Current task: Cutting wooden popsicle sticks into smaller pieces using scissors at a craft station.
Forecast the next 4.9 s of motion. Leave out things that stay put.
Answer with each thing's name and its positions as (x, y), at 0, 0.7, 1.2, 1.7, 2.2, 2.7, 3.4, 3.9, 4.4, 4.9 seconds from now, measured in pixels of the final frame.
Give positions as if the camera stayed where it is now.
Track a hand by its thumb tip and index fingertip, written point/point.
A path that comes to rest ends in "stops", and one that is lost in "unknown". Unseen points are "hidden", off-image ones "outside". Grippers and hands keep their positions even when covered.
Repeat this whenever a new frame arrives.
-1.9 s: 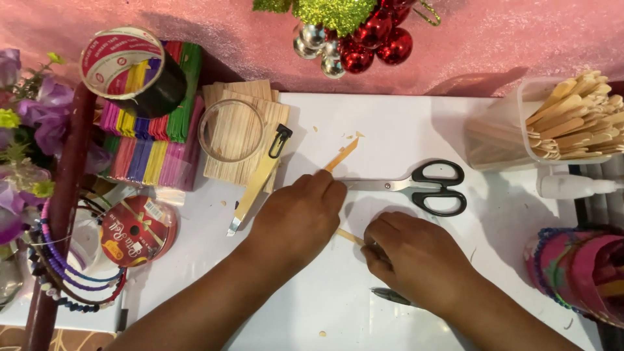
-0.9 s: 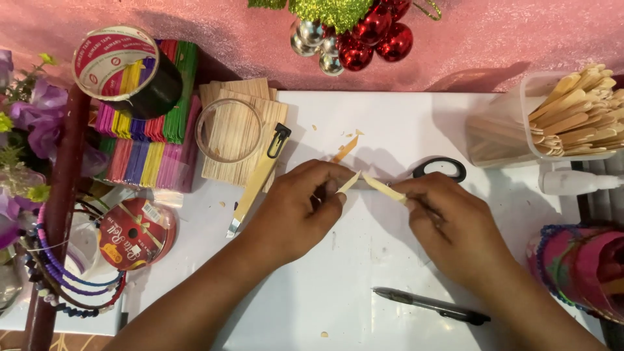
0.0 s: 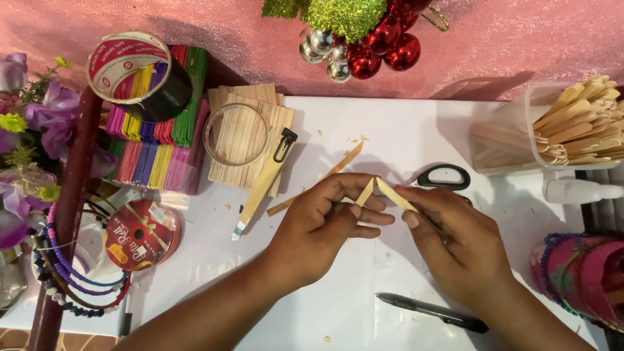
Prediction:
black-handled scissors: (429, 179) (429, 179) (429, 179) (429, 179) (429, 179) (408, 190) (412, 215) (392, 224) (386, 234) (381, 235)
pale pointed popsicle stick: (364, 195) (357, 212) (344, 242) (347, 240) (343, 223) (363, 197) (345, 181) (342, 185) (357, 196) (345, 220)
pale pointed popsicle stick: (400, 199) (390, 209) (390, 208) (391, 207) (387, 219) (380, 212) stops
left hand: (355, 204)/(376, 186) (368, 204)/(371, 199) (366, 203)/(370, 193) (366, 203)/(369, 192) (378, 217)/(389, 203) (359, 206)/(377, 198) (341, 196)/(349, 170) (335, 194)/(338, 181) (355, 209)/(351, 195) (353, 210)/(347, 195)
right hand: (411, 218)/(401, 190) (400, 227)/(390, 200) (404, 227)/(394, 200) (407, 226)/(396, 199) (406, 235)/(388, 223) (444, 228)/(421, 182) (446, 245)/(420, 199) (386, 273)/(392, 222) (385, 294)/(378, 236) (381, 293)/(370, 238)

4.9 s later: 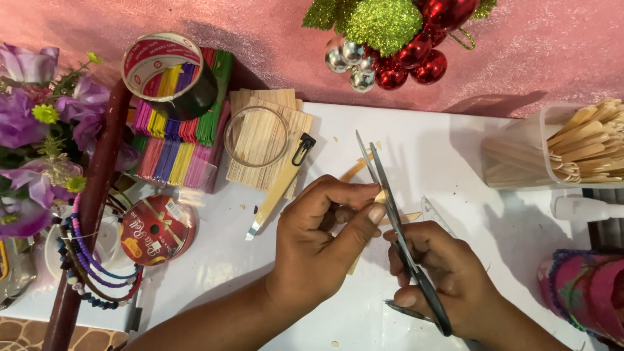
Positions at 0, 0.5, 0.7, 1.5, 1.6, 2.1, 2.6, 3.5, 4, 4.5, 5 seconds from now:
black-handled scissors: (403, 239) (402, 243) (402, 243) (399, 242) (398, 242) (398, 237) (396, 238) (393, 237) (454, 199) (453, 200) (478, 198)
pale pointed popsicle stick: (371, 222) (367, 239) (364, 244) (363, 248) (363, 248) (363, 240) (362, 237) (363, 234) (392, 210) (397, 210) (402, 210)
pale pointed popsicle stick: (389, 220) (389, 220) (389, 220) (389, 220) (389, 220) (389, 220) (389, 220) (389, 220) (389, 220) (409, 219) (409, 217)
left hand: (379, 213)/(374, 198) (379, 213)/(374, 198) (377, 211)/(376, 196) (376, 210)/(374, 197) (376, 210)/(374, 197) (374, 206)/(368, 198) (373, 204)/(366, 198) (368, 201)/(362, 191) (388, 216)/(396, 210) (381, 217)/(403, 212) (387, 220)/(403, 201)
right hand: (399, 296)/(387, 242) (399, 299)/(391, 245) (398, 297)/(390, 245) (397, 293)/(390, 245) (394, 292)/(391, 246) (389, 282)/(389, 238) (389, 288)/(389, 244) (384, 282)/(389, 242) (462, 235)/(467, 207) (463, 224)/(460, 203) (427, 224)/(419, 216)

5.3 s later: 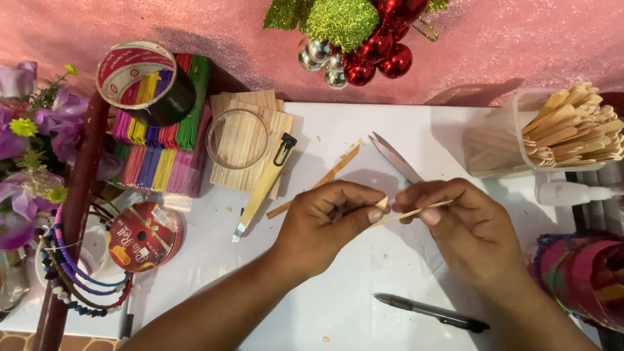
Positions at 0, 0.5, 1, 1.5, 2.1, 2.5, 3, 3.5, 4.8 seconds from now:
pale pointed popsicle stick: (382, 204) (383, 196) (352, 209) (387, 216) (390, 219) (389, 224) (390, 222) (390, 224) (387, 205)
pale pointed popsicle stick: (411, 213) (448, 227) (420, 231) (407, 206) (397, 220) (390, 224) (390, 222) (390, 224) (387, 206)
left hand: (377, 215)/(380, 198) (375, 209)/(383, 186) (349, 185)/(352, 178) (366, 205)/(365, 194) (381, 226)/(384, 213) (384, 229)/(387, 221) (375, 220)/(378, 211) (377, 224)/(383, 214) (343, 197)/(344, 187)
right hand: (427, 215)/(422, 209) (404, 225)/(398, 223) (420, 213)/(389, 208) (414, 218)/(394, 193) (402, 233)/(397, 204) (400, 236)/(396, 222) (404, 237)/(405, 220) (406, 238)/(404, 221) (421, 222)/(421, 207)

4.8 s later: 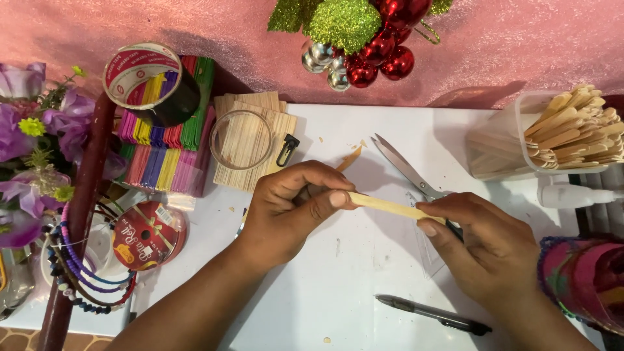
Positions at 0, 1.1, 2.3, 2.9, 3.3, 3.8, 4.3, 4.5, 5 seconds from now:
pale pointed popsicle stick: (388, 207) (412, 182) (372, 191) (371, 205) (375, 204) (371, 202) (369, 201) (372, 214) (371, 215)
pale pointed popsicle stick: (388, 207) (412, 182) (372, 191) (371, 205) (375, 204) (371, 202) (369, 201) (372, 214) (371, 215)
orange-tan pointed popsicle stick: (349, 160) (362, 176) (389, 215) (378, 214) (378, 208) (372, 202) (370, 201) (373, 214) (373, 215)
left hand: (345, 198)/(346, 188) (339, 184)/(331, 189) (369, 216)/(375, 211) (361, 211)/(339, 191) (369, 214)/(368, 187) (371, 211)/(356, 164) (360, 191)/(349, 143) (364, 198)/(372, 170) (367, 213)/(371, 194)
right hand: (423, 224)/(422, 208) (439, 206)/(440, 191) (401, 214)/(396, 206) (403, 226)/(394, 227) (404, 229)/(400, 216) (392, 238)/(389, 225) (383, 272)/(373, 252) (380, 283)/(374, 266) (383, 269)/(392, 251)

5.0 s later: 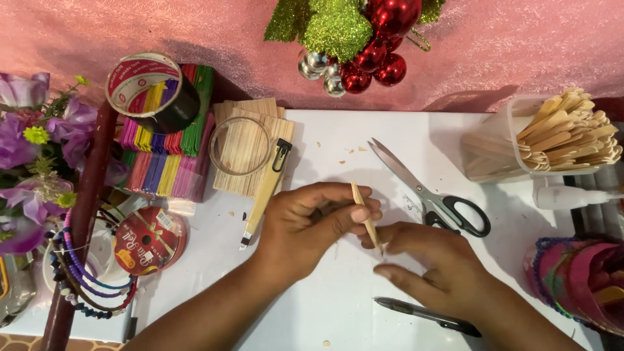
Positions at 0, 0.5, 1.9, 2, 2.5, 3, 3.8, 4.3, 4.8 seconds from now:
pale pointed popsicle stick: (367, 216) (378, 231) (378, 295) (377, 301) (402, 200) (385, 202) (376, 209) (375, 216) (375, 214)
pale pointed popsicle stick: (367, 216) (378, 231) (378, 295) (377, 301) (402, 200) (385, 202) (376, 209) (375, 216) (375, 214)
orange-tan pointed popsicle stick: (367, 216) (378, 231) (378, 295) (377, 301) (402, 200) (385, 202) hidden hidden hidden
tan pointed popsicle stick: hidden hidden (325, 217) (325, 217) (333, 222) (378, 210) hidden hidden hidden
left hand: (363, 215)/(366, 196) (373, 223)/(381, 211) (352, 283)/(364, 279) (355, 294)/(362, 291) (307, 223)/(307, 230) (372, 223)/(372, 210) (369, 214)/(368, 200) (372, 222)/(368, 201) (376, 225)/(363, 197)
right hand: (379, 271)/(388, 253) (386, 246)/(389, 231) (392, 309)/(378, 311) (388, 317)/(378, 323) (402, 222)/(395, 210) (383, 226)/(376, 217) (381, 232)/(376, 215) (378, 244)/(372, 228) (380, 241)/(372, 228)

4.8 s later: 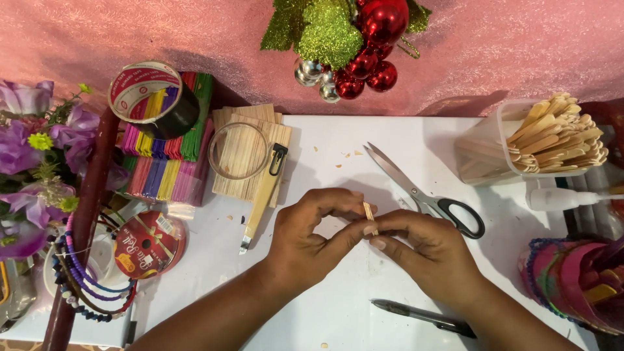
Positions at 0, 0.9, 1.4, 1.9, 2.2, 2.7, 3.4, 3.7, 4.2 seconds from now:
pale pointed popsicle stick: (370, 216) (372, 222) (376, 225) (377, 222) (378, 215) (376, 209) (371, 204) (372, 202) (374, 199)
pale pointed popsicle stick: (370, 216) (372, 222) (376, 225) (377, 222) (378, 215) (376, 209) (371, 204) (372, 202) (374, 199)
left hand: (370, 227)/(357, 200) (371, 230)/(373, 213) (369, 228)/(371, 207) (362, 218)/(367, 208) (342, 199)/(350, 194) (320, 188)/(328, 183) (331, 196)/(335, 189) (328, 189)/(336, 184) (319, 184)/(329, 174)
right hand: (375, 243)/(368, 231) (373, 239)/(367, 229) (379, 238)/(374, 224) (380, 236)/(376, 216) (389, 235)/(385, 212) (407, 226)/(403, 200) (399, 224)/(389, 203) (401, 225)/(392, 197) (435, 219)/(410, 205)

